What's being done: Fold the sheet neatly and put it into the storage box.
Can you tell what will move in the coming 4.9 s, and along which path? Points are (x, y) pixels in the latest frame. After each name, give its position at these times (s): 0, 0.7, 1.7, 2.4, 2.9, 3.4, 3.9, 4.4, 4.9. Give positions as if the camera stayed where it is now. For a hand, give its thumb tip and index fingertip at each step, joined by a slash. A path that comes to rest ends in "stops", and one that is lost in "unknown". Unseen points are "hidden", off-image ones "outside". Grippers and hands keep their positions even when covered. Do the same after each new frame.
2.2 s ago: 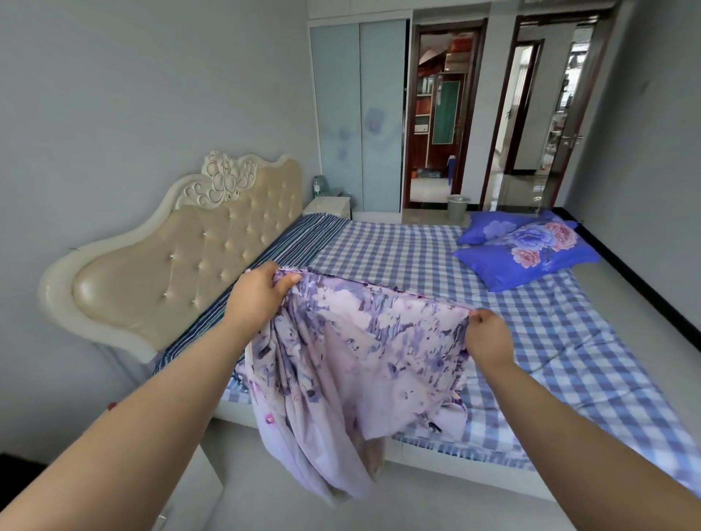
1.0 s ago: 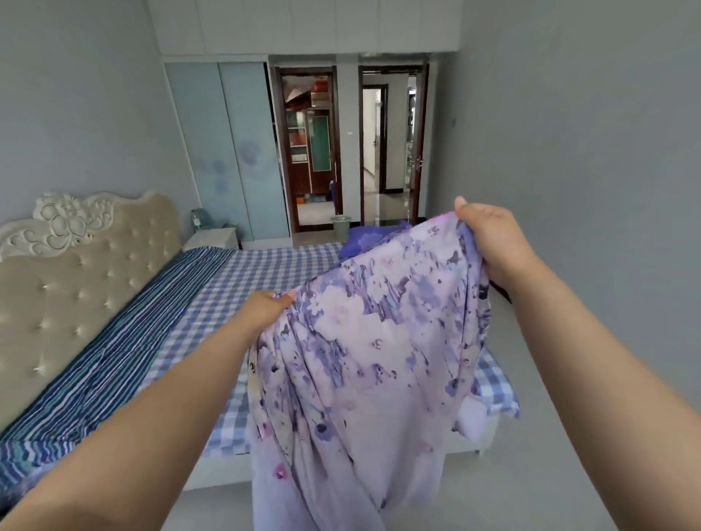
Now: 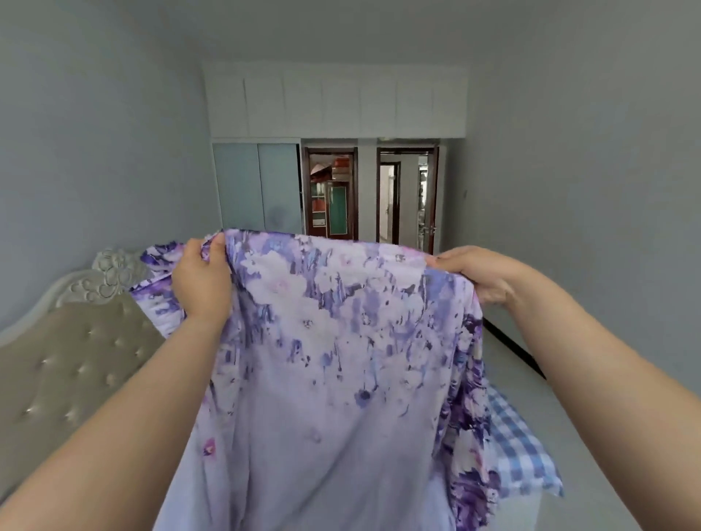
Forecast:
lilac floral sheet: (329, 378) (380, 377) (348, 403) (346, 419) (343, 427) (334, 425) (346, 424) (356, 426) (353, 424)
left hand: (214, 237)/(211, 261) (260, 214)/(255, 235) (272, 267)/(275, 272) (296, 257)/(296, 275) (359, 281)/(358, 286) (332, 245)/(330, 255) (349, 244)/(350, 254) (359, 252)/(358, 261) (361, 234)/(359, 243)
right hand: (424, 268)/(415, 278) (445, 237)/(449, 249) (386, 272)/(371, 284) (362, 272)/(368, 276) (343, 264)/(333, 278) (381, 356)/(385, 362) (384, 374)/(372, 365) (380, 354)/(384, 372) (375, 405)/(390, 414)

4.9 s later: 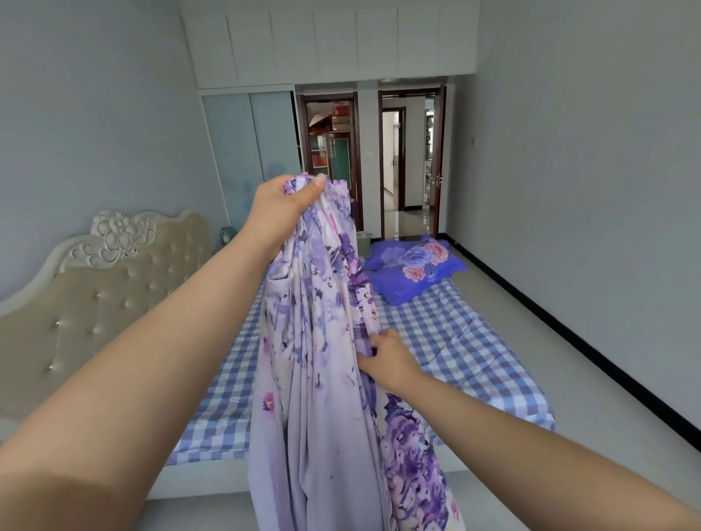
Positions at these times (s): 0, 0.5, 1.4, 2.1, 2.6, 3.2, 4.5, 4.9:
lilac floral sheet: (325, 372) (318, 381) (334, 369) (320, 343) (342, 351) (348, 356) (335, 374) (326, 383)
left hand: (324, 177)/(324, 188) (300, 193)/(298, 205) (230, 219)/(214, 237) (226, 160)/(212, 185) (226, 205)/(216, 231) (254, 229)/(249, 236) (296, 192)/(285, 209) (326, 199)/(315, 217)
right hand: (354, 354)/(368, 362) (373, 369)/(392, 389) (423, 281)/(424, 292) (427, 249)/(439, 261) (435, 202)/(440, 221) (412, 233)/(412, 235) (416, 310)/(422, 306) (373, 373)/(362, 345)

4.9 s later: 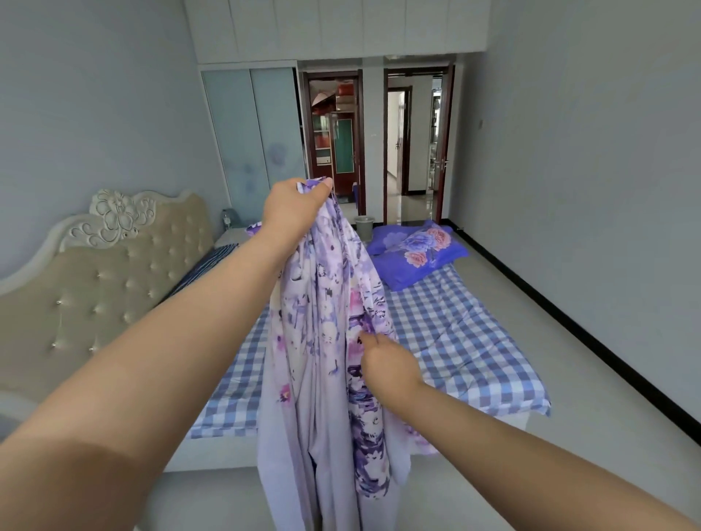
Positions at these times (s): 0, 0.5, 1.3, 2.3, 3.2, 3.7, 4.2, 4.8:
lilac floral sheet: (325, 367) (333, 368) (326, 370) (344, 386) (336, 385) (336, 389) (354, 352) (338, 339)
left hand: (328, 178)/(317, 197) (328, 179)/(315, 199) (297, 169)/(286, 192) (245, 213)/(238, 241) (238, 213)/(229, 241) (233, 224)/(231, 248) (183, 194)/(189, 215) (198, 222)/(186, 218)
right hand: (373, 357)/(362, 329) (374, 340)/(382, 335) (400, 372)/(404, 378) (438, 356)/(441, 355) (410, 350)/(422, 354) (432, 346)/(436, 348) (454, 226)/(455, 240) (454, 184)/(465, 199)

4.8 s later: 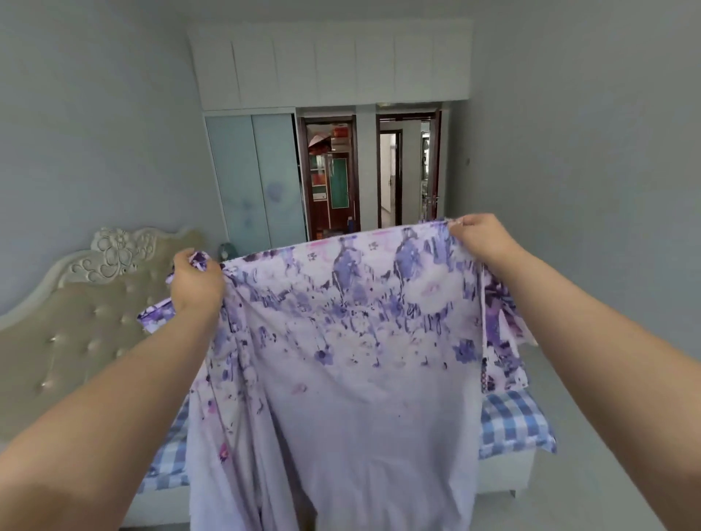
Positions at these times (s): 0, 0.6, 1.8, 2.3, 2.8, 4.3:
lilac floral sheet: (342, 372) (338, 409) (335, 410) (330, 408) (371, 412) (313, 409)
left hand: (207, 260)/(195, 256) (342, 288)/(352, 289) (327, 282)/(330, 297) (323, 293)/(326, 306) (321, 318)/(323, 316) (284, 280)/(289, 278)
right hand: (446, 223)/(457, 237) (332, 273)/(328, 277) (437, 332)/(433, 332) (437, 308)/(418, 309) (427, 249)/(432, 262) (353, 290)/(329, 275)

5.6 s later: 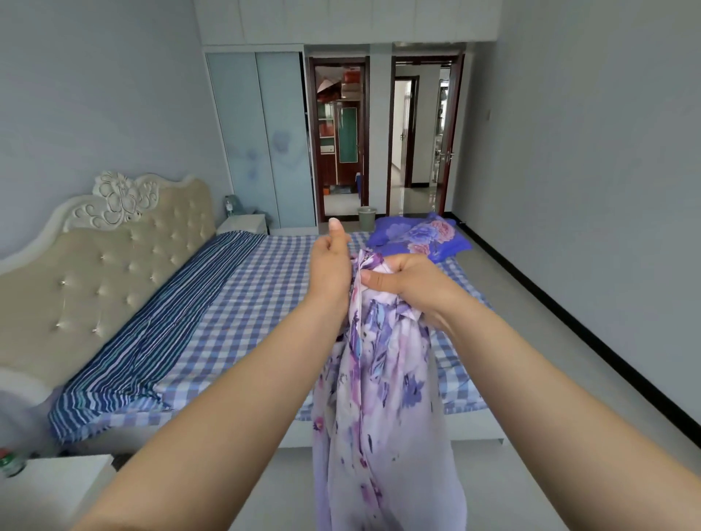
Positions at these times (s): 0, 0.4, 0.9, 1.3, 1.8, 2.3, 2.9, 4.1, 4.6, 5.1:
lilac floral sheet: (386, 400) (387, 406) (387, 409) (396, 418) (393, 411) (361, 360) (336, 373) (358, 393) stops
left hand: (332, 218)/(349, 238) (371, 277)/(365, 261) (352, 283)/(346, 301) (365, 276)/(375, 285) (340, 270)/(345, 279) (291, 206)/(295, 214) (268, 173)/(275, 180) (208, 182)/(214, 186) (206, 208)/(207, 210) (202, 218)/(207, 221)
right hand: (358, 277)/(363, 283) (379, 273)/(385, 291) (383, 279)/(398, 305) (366, 292)/(387, 310) (377, 277)/(377, 305) (384, 313)/(394, 310) (383, 372)/(382, 335) (439, 401)/(447, 377) (458, 385)/(462, 390) (468, 375)/(480, 393)

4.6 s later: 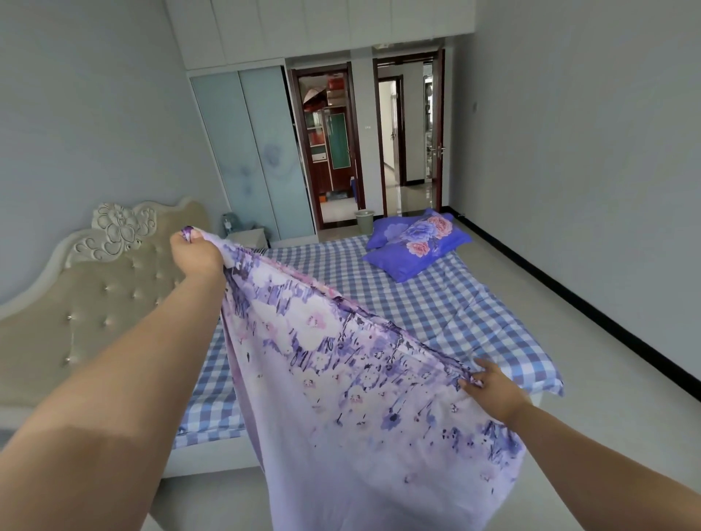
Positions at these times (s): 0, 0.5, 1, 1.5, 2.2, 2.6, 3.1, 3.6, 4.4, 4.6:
lilac floral sheet: (356, 405) (356, 404) (357, 405) (334, 330) (359, 366) (342, 361) (304, 366) (302, 384) stops
left hand: (191, 233)/(192, 235) (187, 244)/(193, 245) (170, 257)/(170, 260) (107, 230)/(112, 231) (359, 253)/(359, 242) (316, 237)/(312, 247) (279, 235)/(284, 240) (273, 239)/(283, 243) (234, 243)/(245, 242) (234, 243)/(241, 241)
right hand: (458, 383)/(464, 387) (468, 372)/(482, 389) (467, 355)/(485, 352) (465, 205)/(473, 220) (338, 238)/(347, 244) (357, 236)/(372, 221) (380, 312)/(372, 266) (328, 362)/(343, 323) (415, 372)/(412, 361) (395, 391)/(396, 355)

